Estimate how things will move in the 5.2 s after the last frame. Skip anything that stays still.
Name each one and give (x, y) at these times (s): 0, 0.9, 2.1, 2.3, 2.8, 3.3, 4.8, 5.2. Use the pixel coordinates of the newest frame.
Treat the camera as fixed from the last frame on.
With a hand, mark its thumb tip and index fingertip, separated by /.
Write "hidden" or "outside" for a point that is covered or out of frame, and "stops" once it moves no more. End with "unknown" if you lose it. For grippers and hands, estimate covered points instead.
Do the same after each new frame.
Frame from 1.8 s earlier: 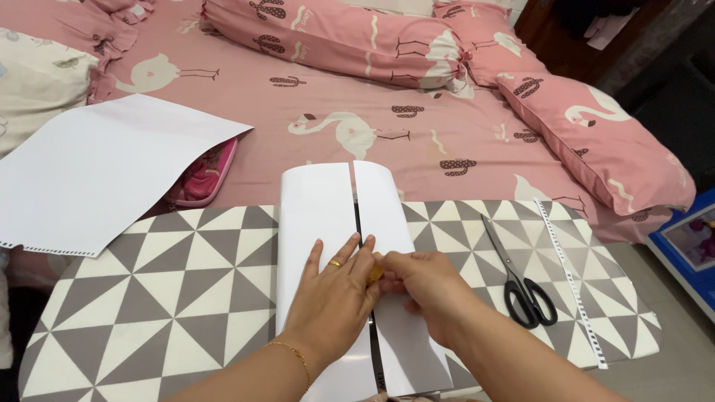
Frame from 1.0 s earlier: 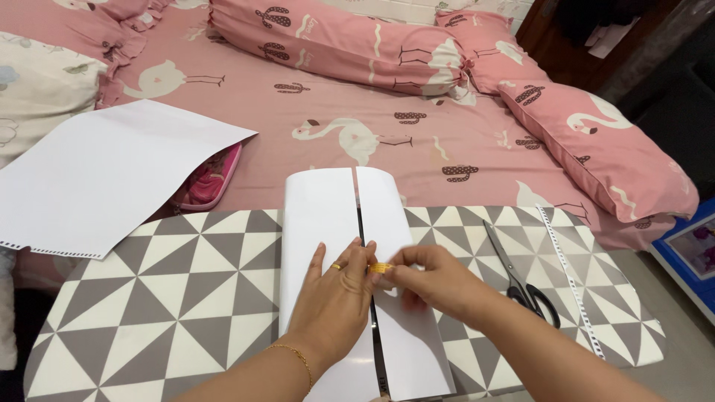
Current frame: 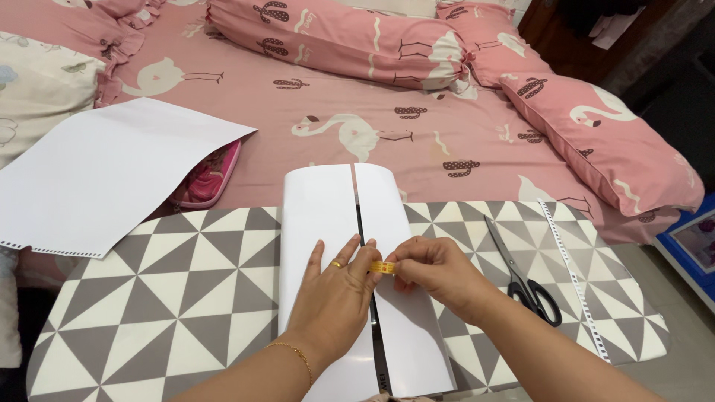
small yellow tape roll: (382, 269) (383, 266) (384, 271) (382, 275) (381, 274) (392, 268) (403, 231) (375, 180)
left hand: (376, 273)/(377, 265) (375, 270)/(379, 252) (371, 267)/(377, 247) (369, 269)/(378, 248) (367, 269)/(377, 247) (373, 268)/(376, 250) (392, 291)/(339, 230) (392, 291)/(341, 228)
right hand: (396, 268)/(387, 270) (398, 259)/(393, 273) (391, 281)/(394, 266) (396, 270)/(392, 269) (391, 266)/(395, 259) (413, 244)/(409, 251) (412, 205)/(402, 216) (382, 162)/(379, 174)

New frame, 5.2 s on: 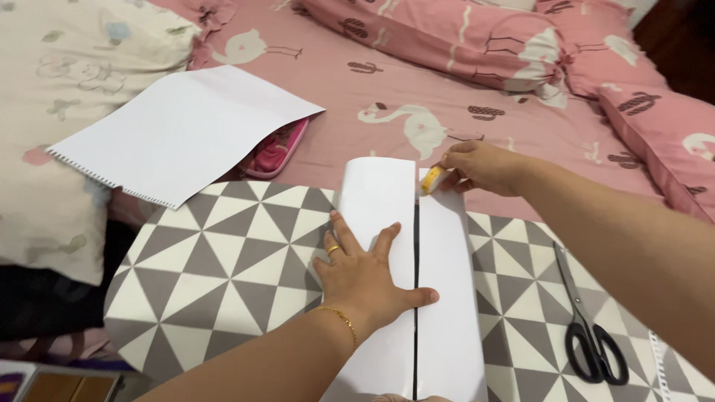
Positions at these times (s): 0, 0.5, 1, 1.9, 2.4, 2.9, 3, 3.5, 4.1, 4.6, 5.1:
small yellow tape roll: (432, 179) (439, 171) (446, 155) (492, 228) (483, 264) (483, 205) (466, 186) (449, 184) (517, 201) (489, 279) (460, 275)
left hand: (434, 301)/(390, 225) (432, 308)/(393, 225) (434, 311)/(394, 226) (429, 310)/(393, 225) (432, 310)/(394, 225) (433, 311)/(394, 226) (433, 310)/(394, 226) (437, 307)/(393, 227) (436, 306)/(390, 225) (432, 300)/(391, 224) (408, 279)/(398, 229)
right hand: (443, 161)/(438, 173) (445, 151)/(435, 161) (461, 142)/(445, 147) (502, 207)/(493, 218) (488, 242)/(488, 250) (488, 182)/(470, 182) (463, 159)/(453, 165) (432, 165)/(431, 176) (523, 180)/(507, 184) (507, 269)/(489, 266) (479, 250)/(467, 248)

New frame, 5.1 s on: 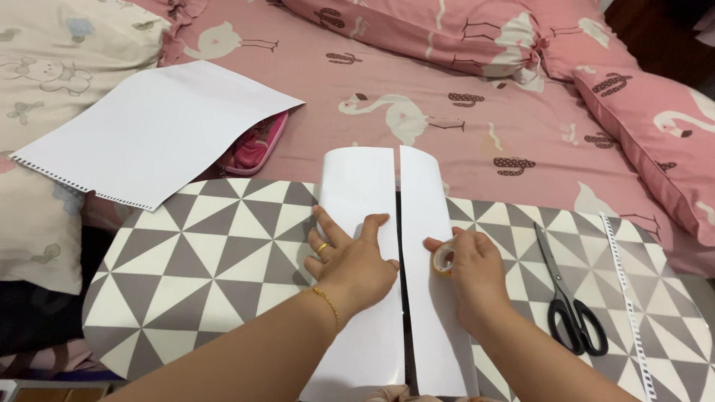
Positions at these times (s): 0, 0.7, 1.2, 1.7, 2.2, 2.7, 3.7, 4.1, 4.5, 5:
small yellow tape roll: (444, 259) (431, 257) (394, 229) (383, 224) (389, 223) (395, 222) (392, 223) (385, 223) (383, 231) (376, 226)
left hand: (393, 266)/(381, 218) (405, 274)/(381, 226) (403, 276)/(372, 219) (402, 276)/(360, 208) (402, 276)/(364, 210) (402, 273)/(364, 211) (400, 277)/(363, 215) (397, 277)/(362, 216) (393, 270)/(360, 215) (395, 265)/(352, 210)
right hand: (461, 235)/(450, 234) (426, 229)/(420, 236) (414, 213)/(412, 220) (409, 230)/(412, 237) (406, 230)/(415, 238) (422, 226)/(428, 214) (399, 228)/(402, 226) (390, 237)/(399, 232) (396, 247)/(409, 233) (403, 259)/(391, 246)

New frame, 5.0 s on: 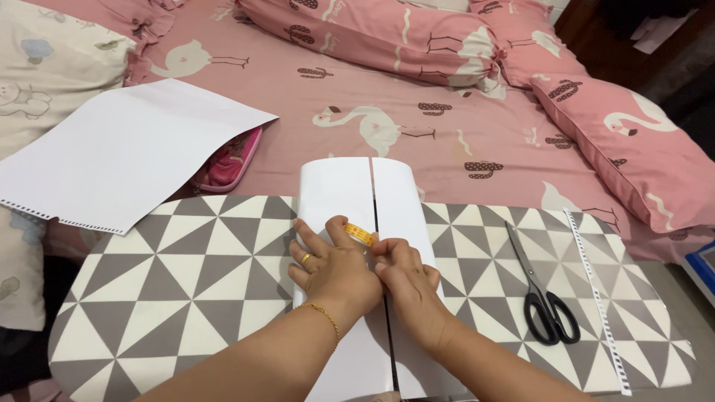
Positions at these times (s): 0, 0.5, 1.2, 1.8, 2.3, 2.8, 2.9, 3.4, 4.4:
black-handled scissors: (535, 286) (535, 286) (535, 286) (543, 290) (472, 315) (428, 295) (425, 293) (420, 292) hidden
left hand: (380, 273)/(335, 221) (381, 269)/(335, 221) (387, 281)/(339, 216) (363, 262)/(336, 206) (354, 237)/(356, 224) (366, 231)/(360, 224) (368, 231)/(360, 224) (366, 226)/(358, 220) (365, 268)/(351, 254)
right hand: (387, 267)/(375, 254) (388, 265)/(383, 261) (495, 263)/(498, 264) (548, 324)/(560, 333) (494, 371)/(517, 347) (446, 335)/(466, 303) (442, 332)/(463, 303) (440, 331)/(464, 319) (422, 236)/(415, 224)

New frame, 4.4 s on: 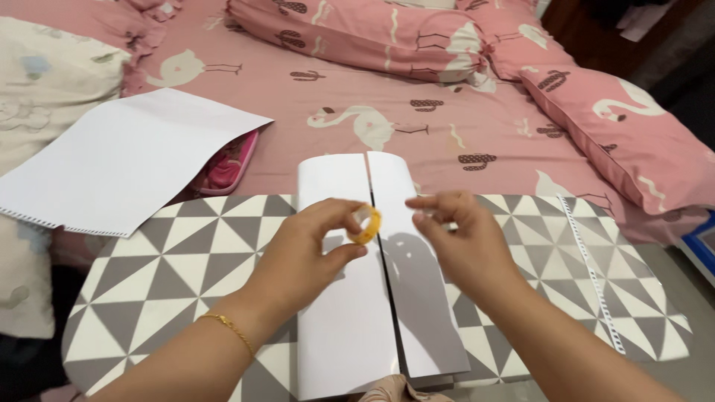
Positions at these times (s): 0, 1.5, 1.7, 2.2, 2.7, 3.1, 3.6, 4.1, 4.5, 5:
small yellow tape roll: (364, 223) (387, 228) (391, 233) (431, 264) (462, 302) (452, 312) (389, 302) (384, 277) hidden hidden
left hand: (363, 252)/(348, 240) (370, 252)/(381, 235) (391, 256)/(388, 235) (365, 260)/(360, 240) (355, 302)/(355, 256) (363, 293)/(369, 254) (372, 279)/(371, 288) (396, 288)/(380, 297) (384, 281)/(371, 286) (396, 264)/(385, 275)
right hand: (417, 222)/(410, 210) (403, 207)/(408, 214) (406, 203)/(404, 216) (440, 206)/(429, 217) (441, 246)/(444, 263) (429, 259)/(434, 267) (412, 249)/(403, 264) (411, 242)/(403, 251) (409, 257)/(418, 261) (418, 273)/(409, 284)

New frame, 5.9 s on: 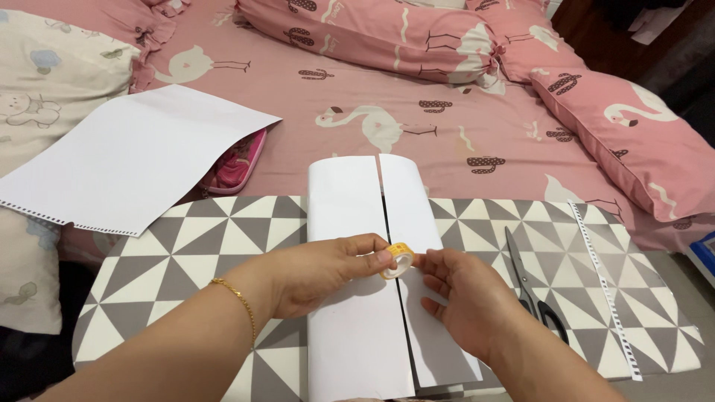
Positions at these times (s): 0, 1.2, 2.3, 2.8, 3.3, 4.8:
small yellow tape roll: (395, 260) (389, 269) hidden hidden hidden (370, 277)
left hand: (395, 251)/(400, 273) (390, 263)/(385, 273) (388, 262)/(373, 273) (386, 267)/(374, 275) (386, 270)/(370, 282) (381, 265)/(365, 280)
right hand: (436, 254)/(418, 258) (420, 259)/(420, 274) (413, 270)/(439, 269) (387, 300)/(423, 293) (389, 297)/(391, 278) (527, 334)/(549, 338)

